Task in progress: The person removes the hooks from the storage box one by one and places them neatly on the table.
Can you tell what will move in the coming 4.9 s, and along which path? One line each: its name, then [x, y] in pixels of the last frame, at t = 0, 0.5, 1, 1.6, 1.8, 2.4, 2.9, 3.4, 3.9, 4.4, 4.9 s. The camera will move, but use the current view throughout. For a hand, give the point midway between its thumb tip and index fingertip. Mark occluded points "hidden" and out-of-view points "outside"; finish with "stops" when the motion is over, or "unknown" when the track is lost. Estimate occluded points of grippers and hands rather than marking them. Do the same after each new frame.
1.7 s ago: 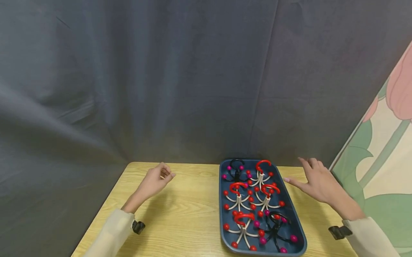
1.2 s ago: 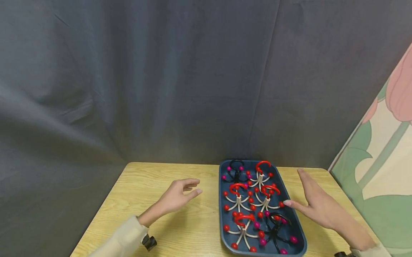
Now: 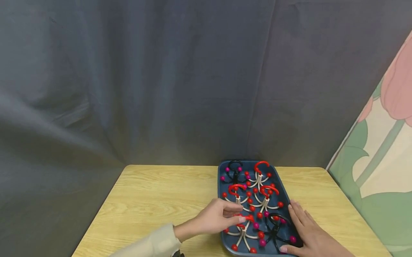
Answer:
white multi-prong hook with red top and red balls: [243, 232] [243, 232] [244, 232] [243, 229] [243, 225] [229, 202] [212, 187] [202, 183] [200, 180] stops
left hand: [249, 214] [249, 220] [251, 221] [251, 216] [250, 210] [232, 186] [214, 173] [205, 169] [203, 166] stops

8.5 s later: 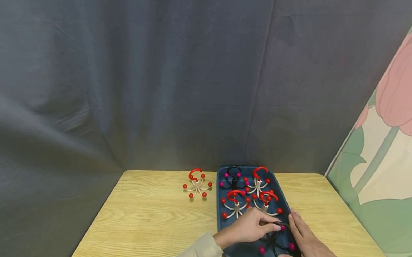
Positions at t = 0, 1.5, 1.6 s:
black multi-prong hook with magenta balls: [274, 238] [248, 206] [241, 202]
left hand: [286, 226] [255, 190] [250, 187]

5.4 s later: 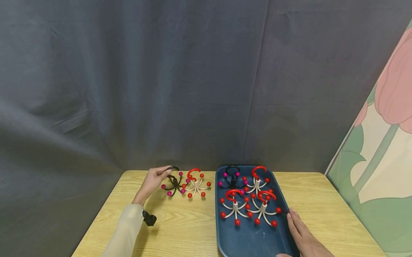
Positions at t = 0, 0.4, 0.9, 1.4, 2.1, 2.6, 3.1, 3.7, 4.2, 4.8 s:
white multi-prong hook with red top and red balls: [236, 206] [236, 206] [236, 206] [236, 206] [236, 206] [236, 206] [236, 205] [235, 205] [236, 203] [229, 196]
left hand: [176, 169] [175, 168] [174, 159] [200, 159] [229, 175] [239, 189] [239, 194] [239, 193] [239, 189] [231, 180]

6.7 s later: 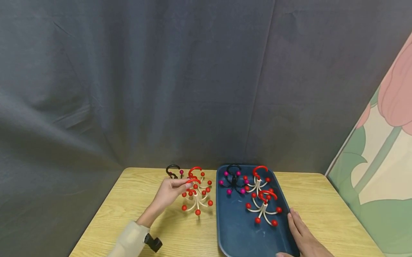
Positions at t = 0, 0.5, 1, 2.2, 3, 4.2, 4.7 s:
left hand: [196, 183] [199, 186] [199, 186] [201, 176] [236, 178] [272, 187] [275, 190]

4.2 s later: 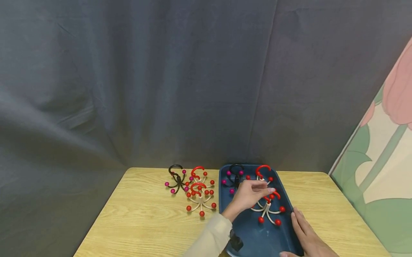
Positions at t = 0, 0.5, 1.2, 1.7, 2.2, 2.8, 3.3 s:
white multi-prong hook with red top and red balls: [268, 206] [267, 205] [267, 205] [268, 204] [269, 200] [262, 187] [241, 183]
left hand: [276, 187] [278, 189] [277, 192] [277, 191] [277, 183] [267, 171] [246, 164]

